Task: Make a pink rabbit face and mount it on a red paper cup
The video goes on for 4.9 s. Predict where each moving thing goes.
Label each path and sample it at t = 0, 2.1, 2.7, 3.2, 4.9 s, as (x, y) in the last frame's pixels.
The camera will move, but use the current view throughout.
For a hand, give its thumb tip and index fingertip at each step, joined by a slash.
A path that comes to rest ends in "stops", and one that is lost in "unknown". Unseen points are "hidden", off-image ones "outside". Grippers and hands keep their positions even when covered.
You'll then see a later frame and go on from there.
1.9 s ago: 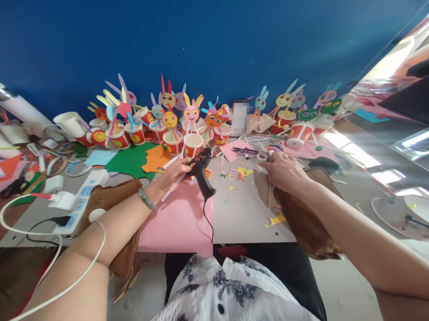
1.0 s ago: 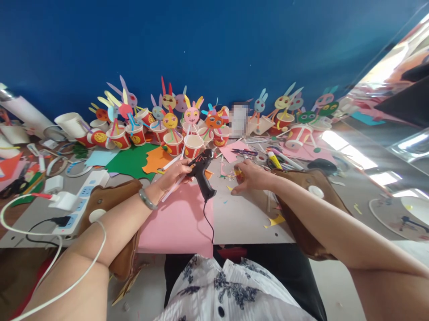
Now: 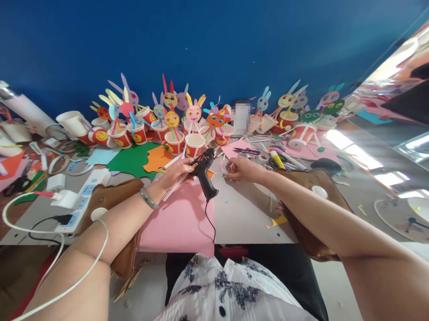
black hot glue gun: (203, 171) (203, 172) (204, 170) (205, 171) (217, 177)
bunch of small colored paper scraps: (230, 169) (319, 276) hidden hidden hidden
left hand: (195, 171)/(196, 170) (196, 171)/(198, 168) (196, 171)/(196, 168) (197, 171)/(198, 170) (209, 177)/(207, 178)
right hand: (229, 175)/(229, 171) (300, 264)/(305, 269) (250, 207)/(239, 190) (228, 182)/(228, 184) (323, 248)/(313, 239)

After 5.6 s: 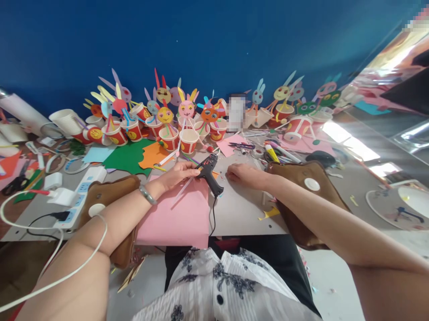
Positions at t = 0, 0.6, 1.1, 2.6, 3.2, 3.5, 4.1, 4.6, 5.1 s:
black hot glue gun: (208, 172) (208, 173) (207, 172) (210, 174) (208, 172) (208, 172) (212, 172) (246, 160) (240, 161)
yellow paper scrap: (271, 212) (271, 212) (271, 200) hidden hidden hidden hidden hidden hidden
left hand: (200, 172)/(200, 174) (202, 173)/(200, 173) (201, 172)/(200, 173) (202, 174)/(200, 175) (201, 173)/(200, 173) (200, 172)/(199, 173) (204, 178)/(202, 176) (206, 188)/(207, 183) (205, 186)/(199, 191)
right hand: (231, 176)/(230, 180) (278, 213)/(279, 216) (279, 200)/(276, 202) (313, 224)/(310, 227) (236, 180)/(236, 183) (223, 176)/(224, 179) (212, 191)/(216, 188) (252, 170)/(251, 168) (236, 172)/(236, 169)

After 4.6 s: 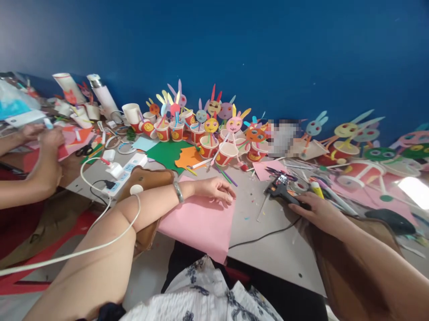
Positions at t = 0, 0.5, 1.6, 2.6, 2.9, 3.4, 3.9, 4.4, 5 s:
orange paper piece: (189, 158) (189, 158) (189, 158) (189, 158) (190, 157) (184, 147) (219, 123) (252, 184) (258, 186)
left hand: (236, 204)/(236, 199) (234, 203)/(225, 205) (223, 216)/(224, 212) (183, 160)/(177, 152) (187, 158)/(183, 155) (178, 146)/(176, 145) (203, 134)/(201, 136) (240, 182)/(247, 182) (245, 163)/(243, 170)
right hand: (288, 203)/(287, 200) (271, 199)/(271, 196) (250, 222)/(257, 228) (250, 219)/(257, 227) (250, 219)/(257, 227) (250, 218)/(255, 225) (249, 219)/(255, 225) (287, 200)/(261, 188) (269, 195)/(265, 193)

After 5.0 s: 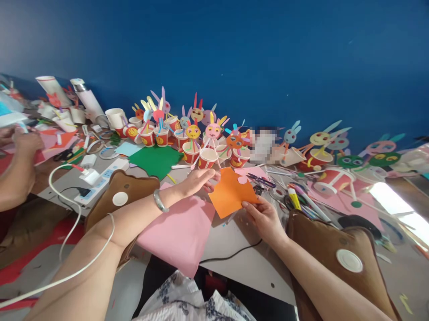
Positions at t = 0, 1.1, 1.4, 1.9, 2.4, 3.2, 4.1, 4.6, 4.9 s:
orange paper piece: (231, 193) (226, 191) (225, 192) (225, 192) (225, 190) (222, 186) (225, 193) (225, 199) (224, 199)
left hand: (218, 170)/(220, 176) (223, 190)/(206, 190) (221, 193)/(204, 190) (220, 192)/(206, 194) (221, 192)/(202, 190) (216, 186)/(200, 187) (219, 192)/(200, 193) (215, 204)/(200, 197) (212, 207)/(198, 203)
right hand: (242, 201)/(241, 199) (238, 202)/(239, 213) (238, 203)/(238, 215) (235, 207)/(240, 216) (237, 206)/(242, 217) (240, 203)/(244, 212) (248, 202)/(244, 198) (242, 207)/(245, 216) (241, 207)/(246, 217)

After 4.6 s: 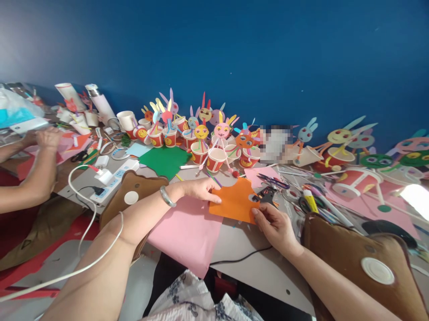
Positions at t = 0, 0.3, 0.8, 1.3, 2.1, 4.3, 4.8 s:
orange paper piece: (235, 201) (235, 201) (234, 200) (231, 204) (227, 210) (228, 206) (220, 209)
green paper sheet: (164, 160) (164, 160) (164, 160) (164, 160) (164, 160) (168, 152) (242, 185)
left hand: (226, 205)/(209, 198) (222, 209)/(208, 204) (220, 212)/(210, 208) (215, 214)/(203, 209) (208, 215)/(196, 205) (143, 145)/(150, 146) (197, 178)/(222, 185)
right hand: (253, 209)/(256, 218) (253, 209)/(258, 219) (251, 210)/(254, 218) (250, 211)/(251, 217) (246, 219)/(247, 224) stops

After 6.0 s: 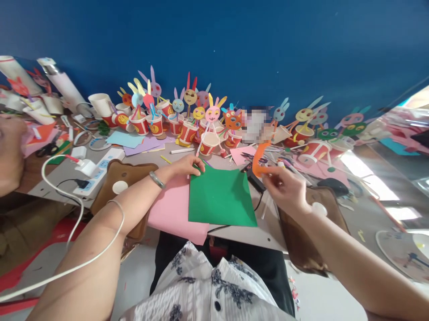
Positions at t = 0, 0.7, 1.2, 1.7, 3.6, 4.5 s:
black hot glue gun: (255, 181) (255, 181) (255, 181) (255, 181) hidden (278, 192)
orange paper piece: (260, 159) (252, 153) (255, 144) stops
right hand: (263, 173)/(261, 173) (258, 170)/(256, 173) (263, 158)/(262, 157) (256, 159)/(260, 158) (239, 190)/(236, 182) (290, 200)/(283, 189)

